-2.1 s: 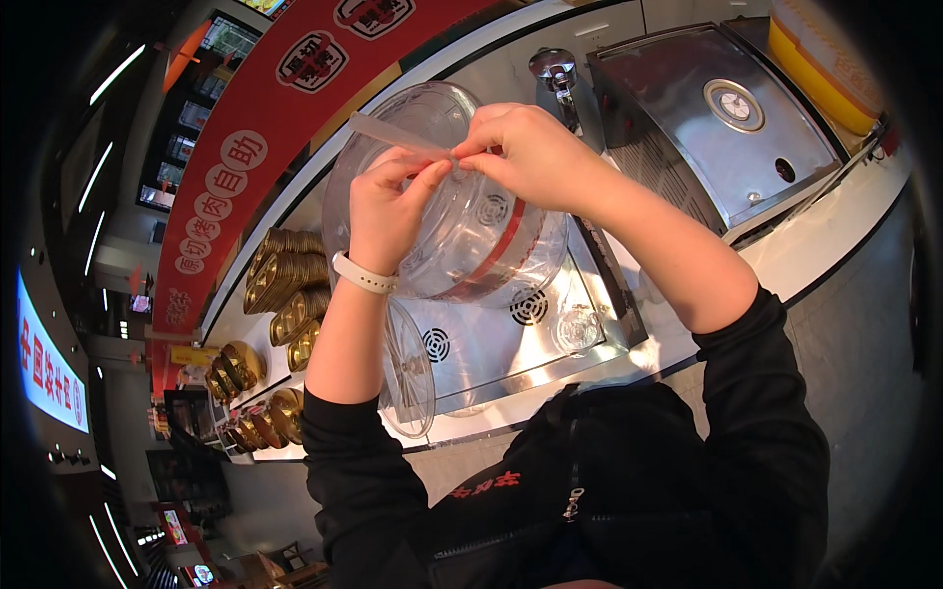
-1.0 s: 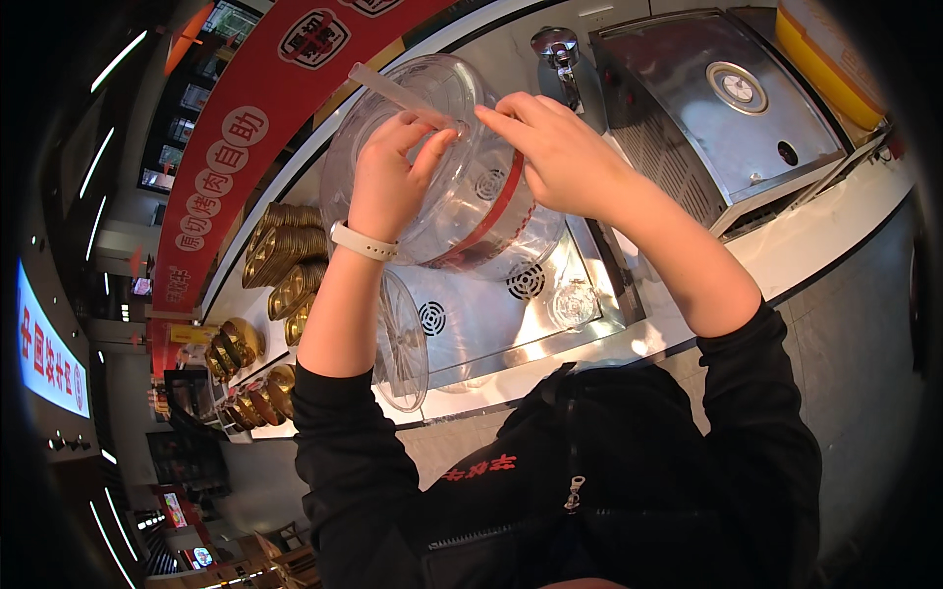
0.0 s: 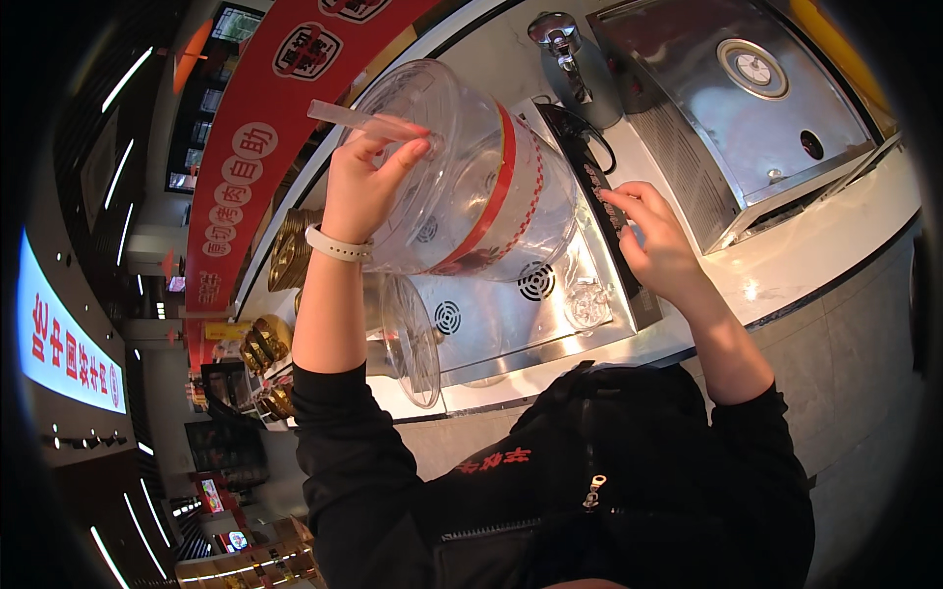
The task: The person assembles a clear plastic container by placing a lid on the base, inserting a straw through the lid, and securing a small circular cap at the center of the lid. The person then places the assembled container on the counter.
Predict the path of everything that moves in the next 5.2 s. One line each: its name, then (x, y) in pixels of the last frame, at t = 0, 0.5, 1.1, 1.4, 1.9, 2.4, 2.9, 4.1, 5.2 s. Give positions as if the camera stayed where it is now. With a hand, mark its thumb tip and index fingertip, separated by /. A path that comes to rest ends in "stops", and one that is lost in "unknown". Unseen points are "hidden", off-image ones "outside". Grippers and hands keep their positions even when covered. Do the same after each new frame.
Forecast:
clear plastic dispenser tank with red and white label: (463, 177) (463, 177) (463, 177) (463, 177) (458, 167) (450, 167) (380, 141) (583, 223) (600, 247)
translucent straw-like tube: (362, 122) (367, 122) (381, 115) (381, 115) (381, 115) (242, 269) (161, 465) (269, 549) (279, 462)
left hand: (426, 147)/(421, 139) (435, 152)/(428, 142) (323, 246)/(333, 236) (332, 232)/(328, 218) (403, 145)/(405, 162) (306, 137)/(329, 170) (199, 324)/(225, 306) (306, 415)/(380, 425) (322, 402)/(385, 417)
right hand: (630, 229)/(610, 198) (611, 221)/(592, 191) (603, 161)/(597, 153) (573, 142)/(575, 147) (606, 195)/(605, 178) (703, 305)/(696, 292) (692, 194)/(671, 166) (482, 489)/(359, 528) (464, 455)/(409, 479)

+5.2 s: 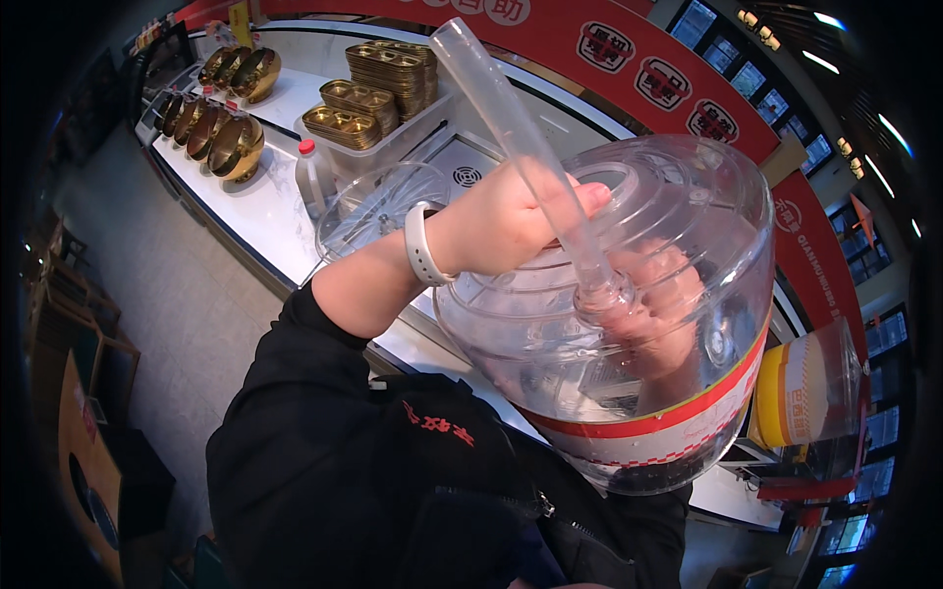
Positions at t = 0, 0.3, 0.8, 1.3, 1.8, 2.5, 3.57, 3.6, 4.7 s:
clear plastic dispenser tank with red and white label: (626, 309) (616, 284) (618, 283) (616, 291) (623, 281) (629, 288) (606, 224) (604, 223) (369, 392)
translucent straw-like tube: (523, 155) (535, 133) (525, 143) (517, 159) (517, 166) (521, 170) (350, 235) (325, 244) (198, 550)
left hand: (601, 197)/(560, 241) (591, 180)/(563, 226) (588, 185)/(562, 232) (587, 197)/(552, 245) (586, 198)/(555, 242) (587, 206)/(563, 246) (401, 135)/(422, 191) (394, 141)/(417, 196) (200, 471)/(243, 477)
right hand: (587, 311)/(577, 287) (599, 303)/(605, 253) (588, 375)/(594, 248) (565, 338)/(548, 298) (597, 285)/(583, 270) (564, 347)/(586, 292) (746, 366)/(746, 360) (750, 371)/(748, 365) (555, 494)/(528, 483)

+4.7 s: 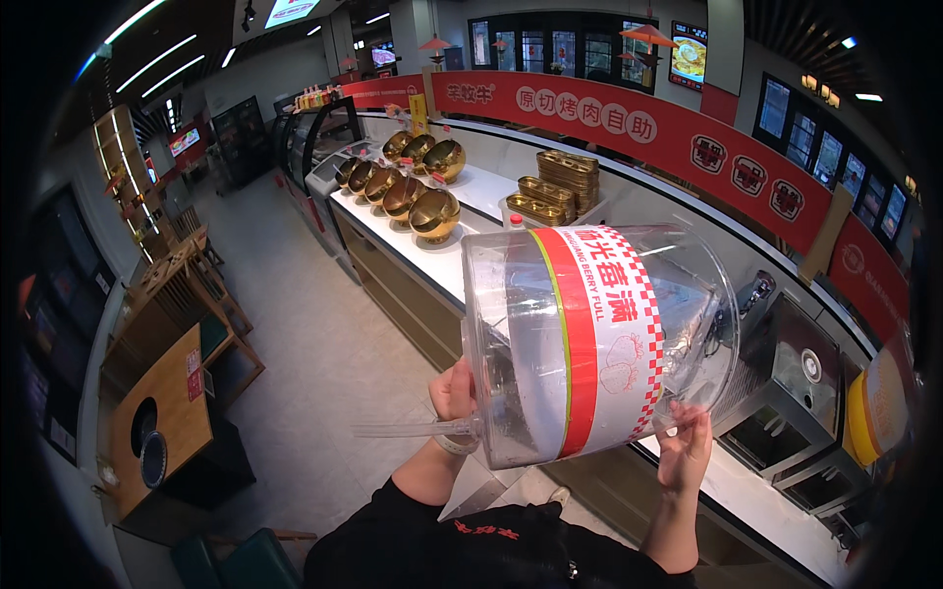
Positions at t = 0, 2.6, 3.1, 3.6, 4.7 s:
clear plastic dispenser tank with red and white label: (597, 342) hidden hidden (859, 346) (849, 346)
left hand: (457, 365)/(486, 385) (749, 412)/(757, 405) (747, 395)/(760, 394) (755, 393)/(767, 391) (756, 398)/(768, 396)

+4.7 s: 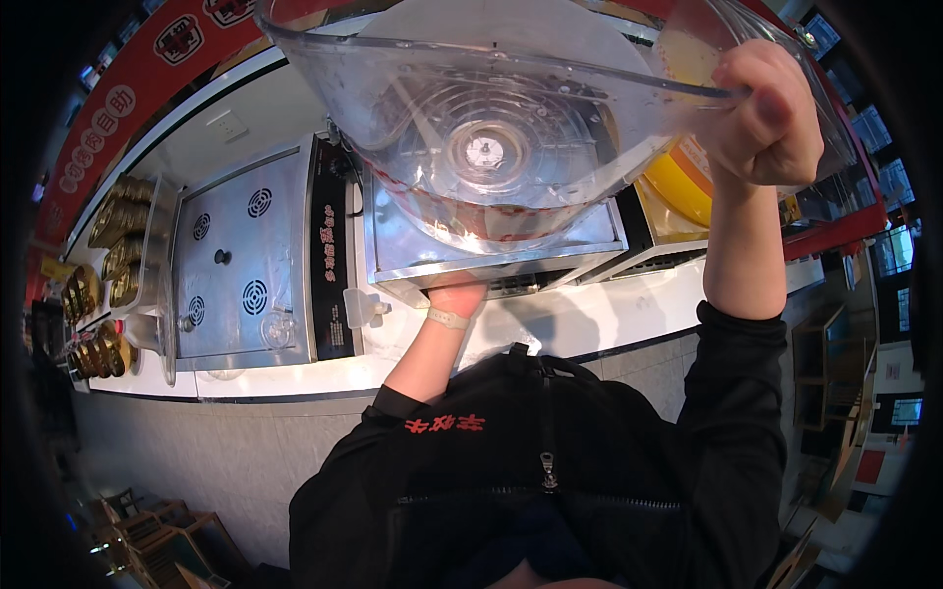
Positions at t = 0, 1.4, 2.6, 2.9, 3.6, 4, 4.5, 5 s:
clear plastic dispenser tank with red and white label: (498, 125) (490, 111) (485, 158) (482, 178) (490, 117) stops
left hand: (439, 239)/(458, 220) (460, 276)/(476, 259) outside/(239, 40) (209, 13)/(212, 50) outside/(246, 13) outside/(237, 22) outside/(240, 5) outside/(273, 1)
right hand: (768, 101)/(726, 56) (730, 48)/(710, 70) (771, 58)/(734, 58) (778, 61)/(742, 60) (754, 26)/(720, 57) (749, 23)/(724, 49) (751, 35)/(725, 48) outside/(695, 15)

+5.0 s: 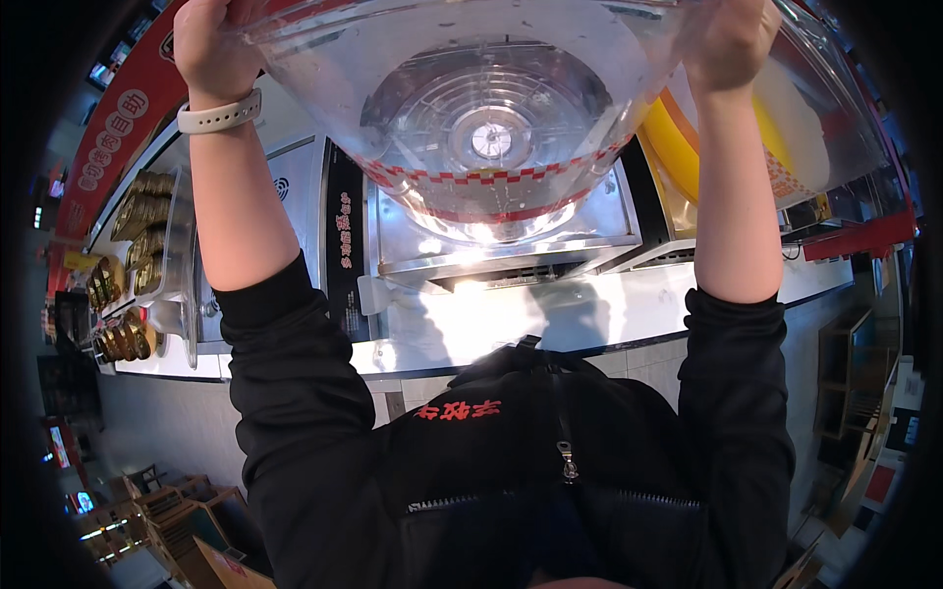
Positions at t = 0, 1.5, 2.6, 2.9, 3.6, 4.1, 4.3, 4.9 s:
small clear circular cap: (296, 317) (296, 317) (288, 298) (280, 321) (443, 423) (486, 339) (503, 345) (529, 383)
left hand: outside/(244, 16) (287, 332)/(267, 323) (299, 296)/(290, 286) (268, 303)/(275, 300) (355, 358)/(473, 329) (438, 299)/(466, 274) (451, 302)/(471, 284) (520, 356)/(497, 262)
right hand: outside (503, 320)/(507, 314) (539, 345)/(532, 323) (525, 341)/(527, 337) (458, 357)/(438, 309) (580, 278)/(551, 265) (569, 295)/(543, 280) (586, 370)/(562, 294)

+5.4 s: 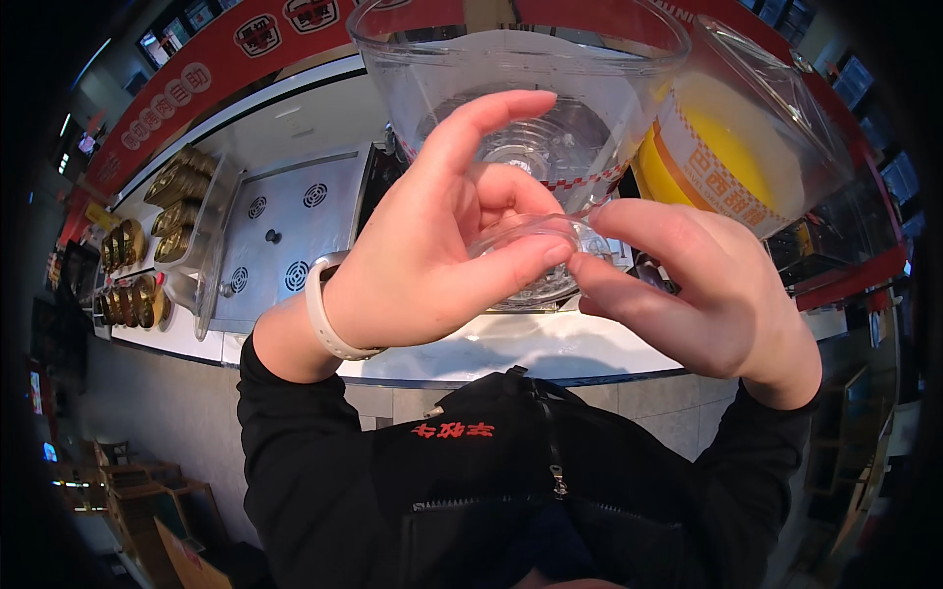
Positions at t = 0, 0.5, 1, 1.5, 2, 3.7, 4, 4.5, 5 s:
clear plastic dispenser tank with red and white label: (523, 88) (494, 74) (485, 56) (490, 53) (463, 32) (471, 44) (469, 43) (475, 46) (493, 57)
small clear circular cap: (538, 258) outside (589, 32) (589, 37) (606, 35) (518, 186) stops
left hand: (557, 253)/(536, 100) (393, 50)/(388, 45) (368, 61)/(363, 77) (368, 50)/(367, 66) (387, 42)/(369, 67) (377, 41)/(364, 74) (377, 39)/(366, 73) stops
right hand: (610, 311)/(601, 256) outside (633, 21)/(640, 29) (629, 24)/(644, 32) (634, 19)/(644, 30) (552, 204)/(541, 181) (539, 198)/(538, 185) (527, 174)/(543, 163) (539, 197)/(542, 181)

